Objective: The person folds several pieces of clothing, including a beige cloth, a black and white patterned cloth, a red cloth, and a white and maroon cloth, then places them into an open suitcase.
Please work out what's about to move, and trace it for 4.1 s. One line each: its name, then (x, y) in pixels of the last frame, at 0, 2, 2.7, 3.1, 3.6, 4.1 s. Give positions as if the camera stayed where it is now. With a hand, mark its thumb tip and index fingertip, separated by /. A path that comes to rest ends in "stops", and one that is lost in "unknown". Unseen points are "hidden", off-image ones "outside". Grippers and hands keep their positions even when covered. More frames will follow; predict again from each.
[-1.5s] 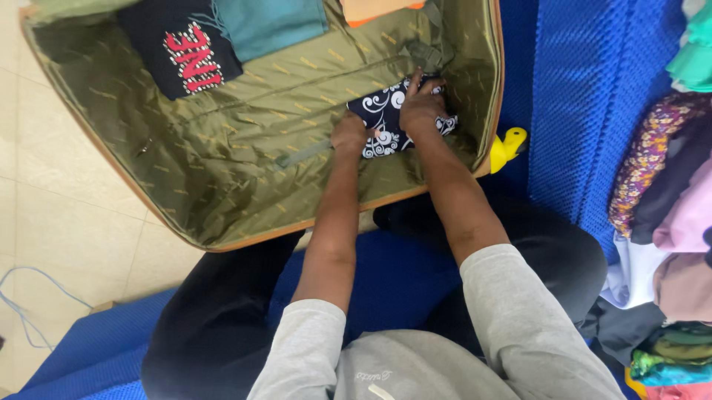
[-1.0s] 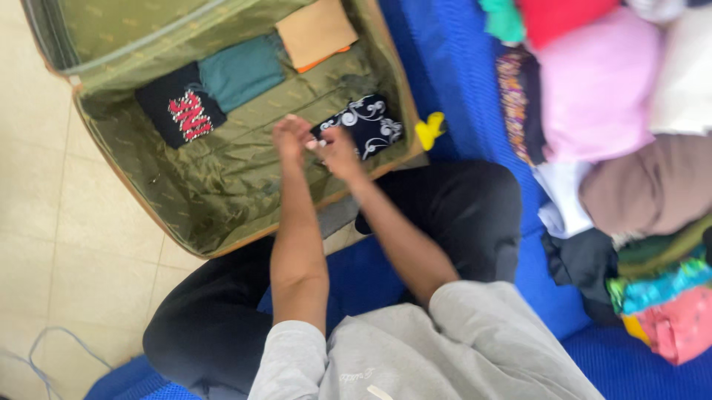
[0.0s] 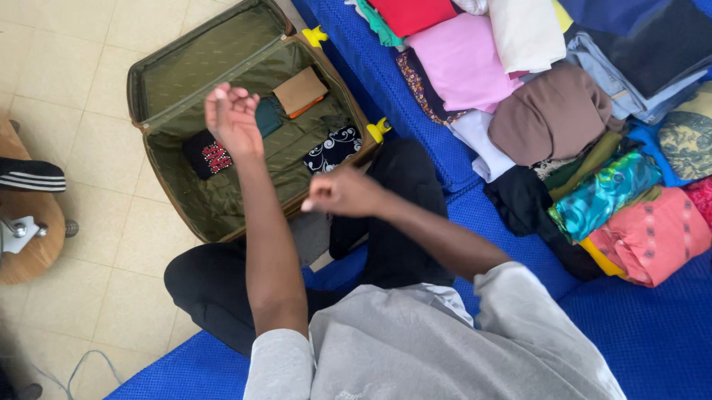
red cloth: (414, 13) (250, 97) (182, 184) (196, 182) (233, 196) (258, 193)
left hand: (218, 96)/(226, 89) (135, 184)/(136, 183) (151, 160)/(152, 157) (170, 176)/(171, 172) (236, 197)/(222, 179) (201, 224)/(195, 220)

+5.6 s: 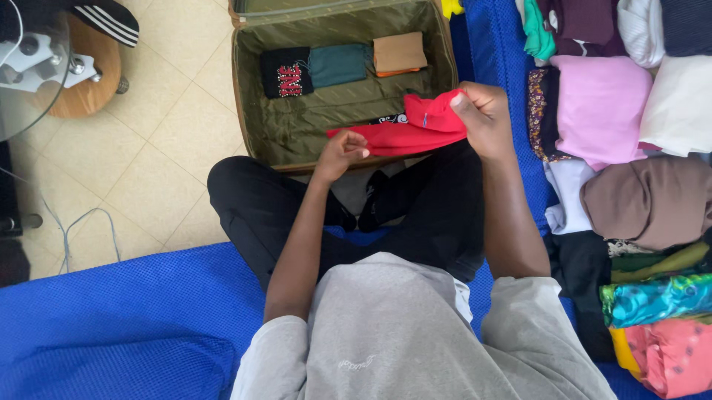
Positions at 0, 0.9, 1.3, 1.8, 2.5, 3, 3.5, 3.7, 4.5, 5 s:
red cloth: (406, 131) (446, 126) (418, 133) (388, 87) (364, 136) (359, 109) (350, 81) (348, 93) (354, 89) (344, 85)
left hand: (366, 152)/(360, 138) (345, 157)/(355, 149) (323, 154)/(316, 145) (261, 69)/(248, 56) (293, 120)/(294, 120) (255, 80)/(263, 89) (250, 77)/(253, 78) (248, 85)/(244, 80) (255, 97)/(245, 85) (215, 74)/(210, 74)
right hand: (453, 95)/(447, 108) (543, 76)/(527, 100) (508, 82)/(505, 99) (512, 30)/(509, 31) (428, 107)/(424, 103) (452, 45)/(455, 49) (456, 40)/(463, 21) (452, 43)/(452, 32) (446, 62)/(445, 48) (466, 32)/(467, 32)

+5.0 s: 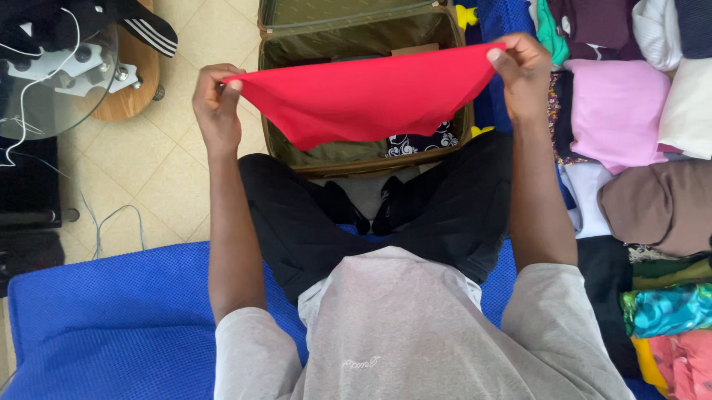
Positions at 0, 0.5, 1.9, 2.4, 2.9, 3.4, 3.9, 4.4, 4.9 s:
red cloth: (365, 98) (378, 109) (379, 132) (378, 137) (377, 137) (389, 141) (382, 152) (390, 151) (398, 152)
left hand: (244, 82)/(239, 82) (252, 95)/(257, 99) (250, 120)/(258, 125) (257, 120)/(265, 127) (267, 123)/(267, 129) (362, 148)/(356, 146) (388, 166)/(389, 155) (401, 190)/(401, 165) (379, 197)/(386, 178)
right hand: (484, 52)/(486, 52) (506, 60)/(499, 67) (514, 88)/(504, 96) (500, 86)/(492, 93) (484, 96)/(478, 100) (428, 126)/(428, 127) (397, 162)/(401, 150) (419, 136)/(420, 130) (416, 132)/(416, 125)

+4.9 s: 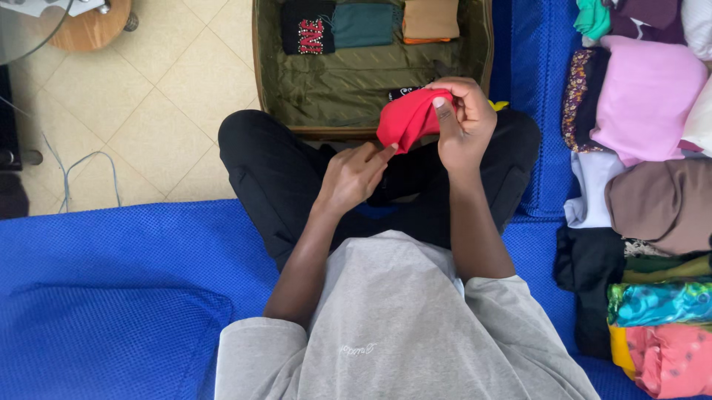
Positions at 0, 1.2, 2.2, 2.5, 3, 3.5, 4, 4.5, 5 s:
red cloth: (412, 117) (398, 103) (397, 62) (379, 141) (389, 47) (380, 145) (382, 136) (373, 146) (372, 146)
left hand: (384, 166)/(394, 144) (357, 106)/(339, 93) (351, 8)/outside (354, 120)/(357, 118) (347, 82)/(335, 63) (347, 124)/(347, 100) (351, 131)/(345, 127) (354, 124)/(355, 119) (345, 121)/(349, 118)
right hand: (435, 94)/(437, 86) (466, 83)/(469, 76) unknown

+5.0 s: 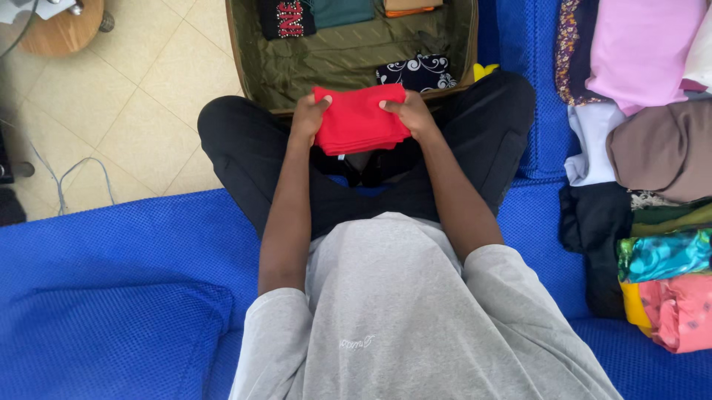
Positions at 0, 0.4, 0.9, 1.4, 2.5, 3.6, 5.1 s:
red cloth: (359, 118) (367, 125) (361, 86) (349, 72) (356, 109) (351, 115) (400, 85)
left hand: (330, 95)/(334, 91) (335, 102)/(332, 104) (334, 94)/(334, 88) (333, 97)/(329, 93) (344, 125)/(338, 121) (332, 113)/(324, 115) (350, 93)/(351, 86)
right hand: (381, 103)/(378, 95) (395, 97)/(393, 93) (393, 84)/(391, 78) (367, 89)/(368, 84) (370, 114)/(371, 110) (366, 127)/(370, 118) (598, 87)/(607, 86)

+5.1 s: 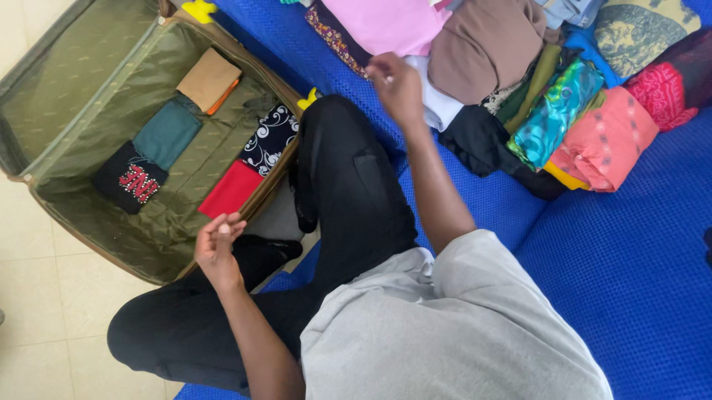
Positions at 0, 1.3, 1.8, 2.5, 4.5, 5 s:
white and maroon cloth: hidden (183, 183) (235, 206) (227, 193) (100, 112) (121, 184)
left hand: (225, 223)/(223, 215) (222, 191)/(191, 170) (171, 218)/(179, 208) (167, 231)/(175, 223) outside outside
right hand: (369, 71)/(374, 64) (197, 133)/(205, 139) (232, 151)/(221, 147) (227, 134)/(224, 136) unknown

